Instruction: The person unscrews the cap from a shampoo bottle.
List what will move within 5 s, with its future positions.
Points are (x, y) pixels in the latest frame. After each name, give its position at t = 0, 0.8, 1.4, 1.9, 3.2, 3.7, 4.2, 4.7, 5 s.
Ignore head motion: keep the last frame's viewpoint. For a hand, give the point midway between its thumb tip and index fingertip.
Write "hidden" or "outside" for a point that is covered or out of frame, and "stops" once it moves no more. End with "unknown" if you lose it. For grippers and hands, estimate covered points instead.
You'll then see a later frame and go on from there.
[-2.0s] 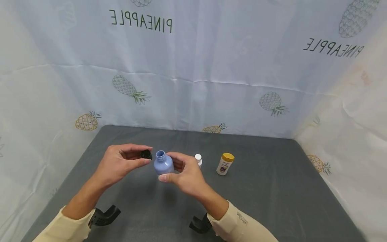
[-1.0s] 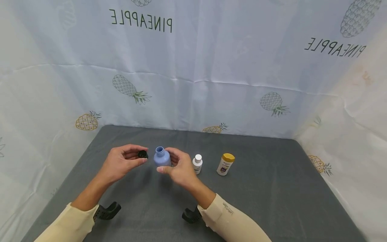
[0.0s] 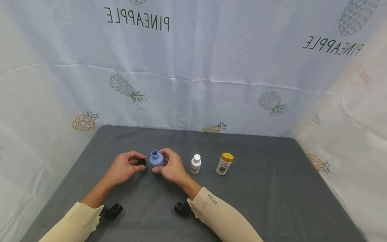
left hand: (144, 165) (146, 169) (146, 163) (147, 151) (193, 157) (197, 161) (200, 161) (199, 158) (199, 157)
right hand: (153, 163) (154, 165) (156, 163) (165, 162) (198, 161) (198, 162) (194, 163) (191, 165) (190, 164)

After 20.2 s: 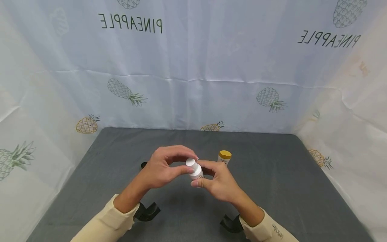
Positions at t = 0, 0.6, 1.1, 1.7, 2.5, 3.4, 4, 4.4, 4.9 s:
white bottle cap: (190, 163) (192, 164) (193, 168) (194, 165) (194, 164) (193, 164) (192, 161) (190, 155) (188, 154)
left hand: (194, 167) (195, 169) (198, 175) (199, 172) (197, 169) (199, 173) (195, 167) (193, 156) (192, 158)

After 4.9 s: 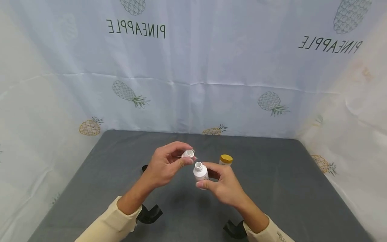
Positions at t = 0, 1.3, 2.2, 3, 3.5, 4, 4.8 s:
small white bottle: (201, 173) (200, 163) (199, 160) (198, 159) (197, 160) (196, 163) (196, 167)
white bottle cap: (189, 155) (188, 153) (186, 158) (186, 160) (186, 161) (185, 165) (187, 171)
left hand: (192, 159) (191, 155) (189, 159) (188, 160) (188, 162) (187, 166) (188, 172)
right hand: (195, 177) (194, 165) (194, 162) (195, 160) (194, 160) (193, 163) (192, 170)

